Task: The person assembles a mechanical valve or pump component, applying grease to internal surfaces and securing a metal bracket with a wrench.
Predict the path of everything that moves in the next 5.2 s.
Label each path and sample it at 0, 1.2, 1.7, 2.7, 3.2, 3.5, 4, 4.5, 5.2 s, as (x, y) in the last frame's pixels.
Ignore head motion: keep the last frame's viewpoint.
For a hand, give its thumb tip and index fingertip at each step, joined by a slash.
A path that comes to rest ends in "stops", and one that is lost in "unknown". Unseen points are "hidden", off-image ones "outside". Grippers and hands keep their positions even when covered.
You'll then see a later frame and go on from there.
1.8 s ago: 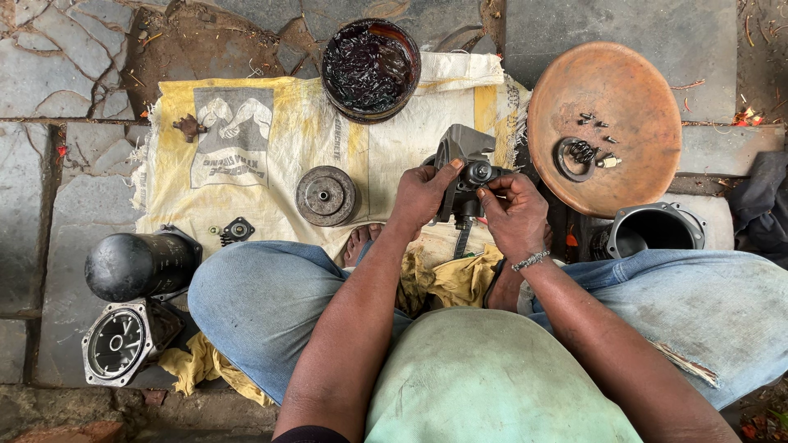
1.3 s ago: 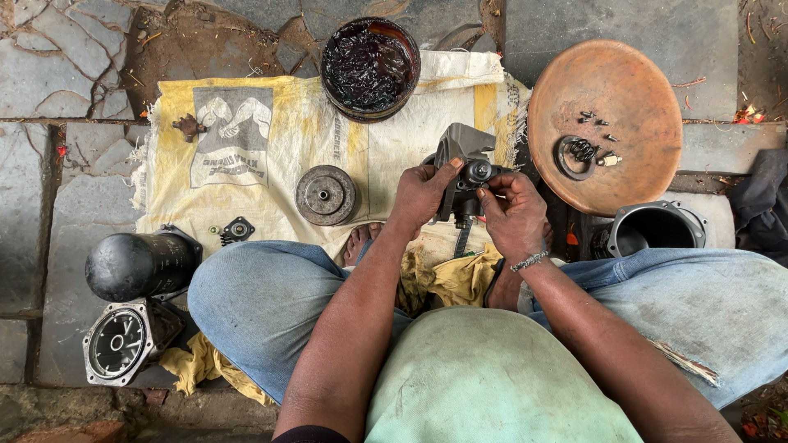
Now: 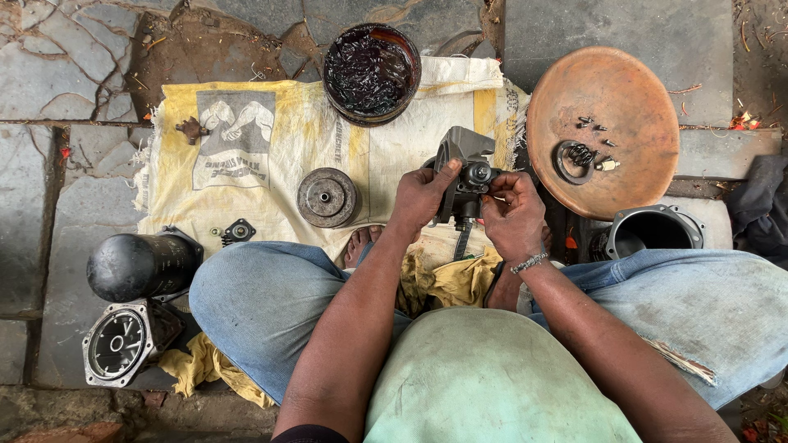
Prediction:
left hand: (457, 165)/(447, 193) (457, 192)/(455, 199) (462, 186)/(463, 194) (450, 154)/(443, 171) (445, 153)/(444, 176) (443, 152)/(442, 168) (445, 154)/(441, 175) stops
right hand: (484, 199)/(494, 182) (471, 207)/(480, 197) (468, 204)/(472, 191) (493, 170)/(497, 159) (483, 169)/(478, 158) (484, 164)/(475, 151) (478, 168)/(469, 159) (477, 171)/(473, 160) (476, 171)/(476, 163)

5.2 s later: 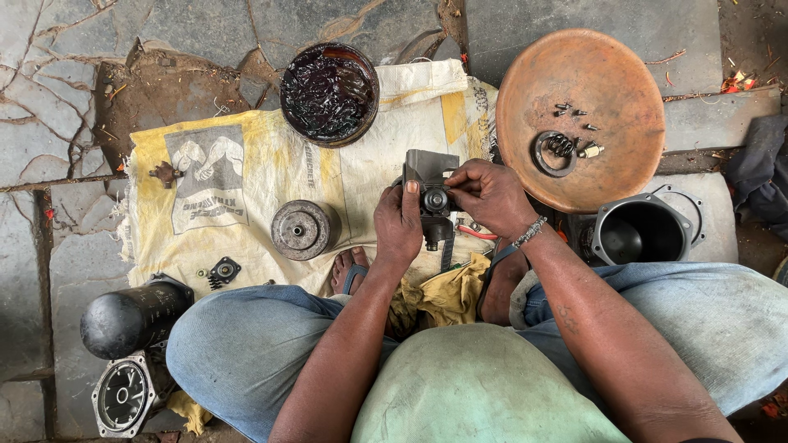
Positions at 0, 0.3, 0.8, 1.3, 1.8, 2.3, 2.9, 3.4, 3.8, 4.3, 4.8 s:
left hand: (411, 185)/(418, 201) (412, 184)/(416, 202) (413, 184)/(416, 202) (414, 184)/(414, 206) (414, 184)/(415, 204) (415, 184)/(417, 205) (386, 200)/(387, 190) (413, 205)/(418, 201) (434, 209)/(433, 199) stops
right hand: (450, 195)/(449, 187) (455, 195)/(442, 187) (451, 198)/(446, 182) (452, 197)/(446, 181) (452, 196)/(451, 188) (455, 193)/(448, 185) (457, 188)/(451, 178) (460, 190)/(451, 168) (462, 190)/(452, 171) stops

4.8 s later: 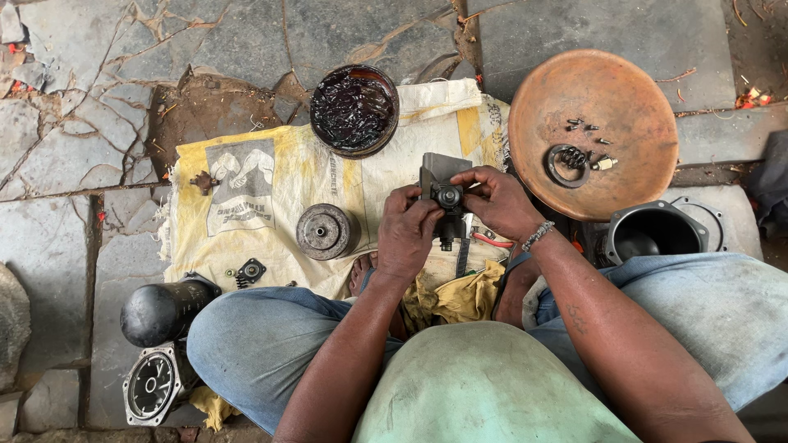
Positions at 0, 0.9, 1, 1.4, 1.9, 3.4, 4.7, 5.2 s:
black valve assembly with metal bracket: (446, 197) (443, 192) (443, 190) (440, 190) (441, 187) (434, 184) (429, 189) (434, 194)
left hand: (439, 214)/(433, 205) (437, 213)/(416, 180) (438, 213)/(420, 177) (442, 223)/(426, 182) (440, 216)/(422, 177) (439, 213)/(425, 175) (434, 212)/(418, 175) (428, 212)/(436, 188)
right hand: (464, 202)/(456, 183) (441, 231)/(441, 174) (442, 229)/(443, 173) (447, 223)/(446, 219) (457, 216)/(446, 205) (446, 209)/(447, 202) (444, 204)/(444, 195) (498, 191)/(501, 154)

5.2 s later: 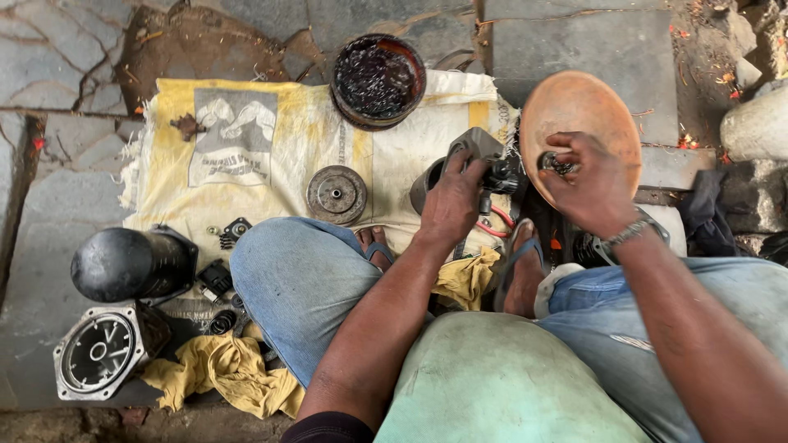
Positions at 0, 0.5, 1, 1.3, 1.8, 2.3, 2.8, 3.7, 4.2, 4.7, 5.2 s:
black valve assembly with metal bracket: (483, 170) (493, 181) (500, 180) (490, 181) (492, 180) (495, 181) (498, 182) (488, 176) (482, 178) stops
left hand: (473, 186)/(486, 164) (491, 199)/(487, 185) (490, 197)/(490, 178) (483, 194)/(484, 186) (483, 192)/(486, 183) (480, 191)/(481, 184) (486, 199)/(484, 186) (483, 194)/(469, 167) (477, 196)/(464, 170) stops
right hand: (544, 175)/(553, 143) (498, 213)/(511, 184) (492, 206)/(504, 185) (491, 203)/(501, 185) (491, 200)/(498, 182) (494, 200)/(503, 183) (495, 203)/(510, 178) (499, 199)/(498, 192) stops

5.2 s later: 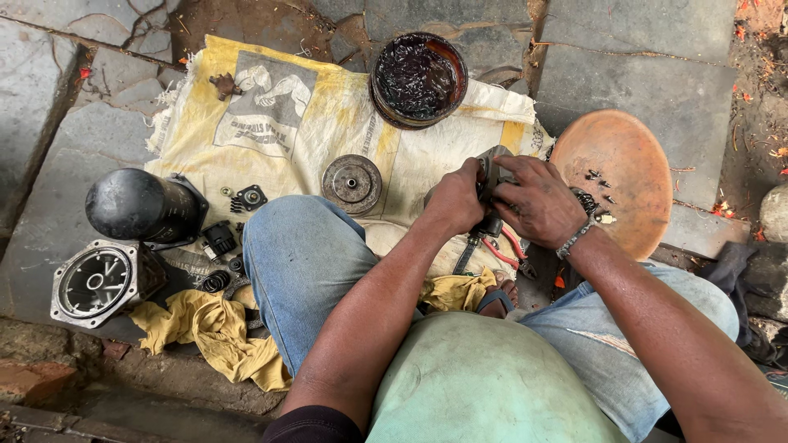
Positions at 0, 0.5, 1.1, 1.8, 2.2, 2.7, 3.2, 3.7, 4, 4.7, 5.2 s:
black valve assembly with metal bracket: (490, 185) (490, 184) (490, 186) (501, 194) (510, 205) (507, 194) (507, 200) (506, 199) (503, 198) (505, 202) (502, 209)
left hand: (482, 207)/(476, 174) (481, 204)/(476, 174) (483, 206)/(478, 175) (481, 211)/(493, 170) (493, 212)/(504, 178) (497, 207)/(501, 172) (500, 195)/(502, 183) (502, 189)/(507, 187) (494, 187)/(493, 187) (494, 194)/(497, 187) (499, 197)/(502, 193)
right hand: (500, 211)/(500, 198) (498, 212)/(500, 202) (498, 210)/(501, 202) (762, 264)/(781, 262) (617, 210)/(622, 195) (524, 193)/(516, 178) (526, 201)/(518, 191) (523, 203)/(515, 187) (519, 204)/(513, 186) (510, 224)/(513, 188) (516, 209)/(504, 197)

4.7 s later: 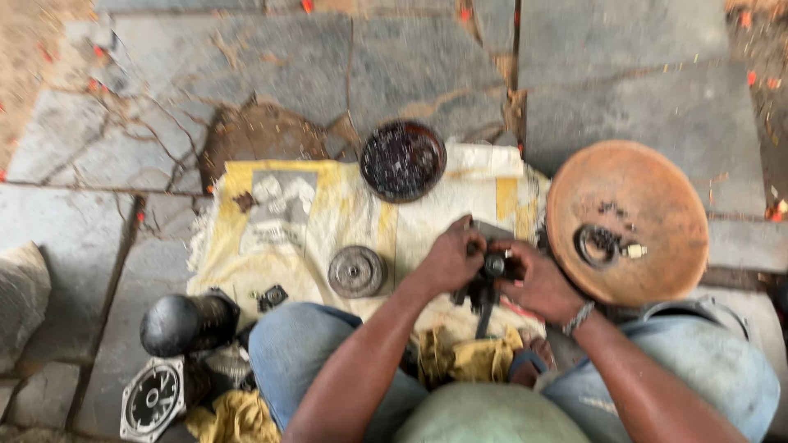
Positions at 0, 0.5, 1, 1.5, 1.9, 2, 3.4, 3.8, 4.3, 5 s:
black valve assembly with metal bracket: (489, 262) (490, 268) (481, 267) (487, 270) (495, 280) (493, 280) (492, 272) stops
left hand: (476, 255)/(479, 248) (481, 259)/(484, 254) (467, 251)/(453, 247) (488, 238)/(489, 242) (493, 236)/(481, 260) (489, 233)/(478, 262) (484, 229)/(480, 250) stops
right hand: (497, 284)/(494, 247) (506, 265)/(494, 254) (482, 251)/(481, 246) (498, 252)/(497, 244) (510, 269)/(507, 261) (509, 266)/(506, 258) (510, 258)/(512, 266) (510, 259)/(514, 262) (503, 257)/(511, 257) (510, 255)/(512, 256)

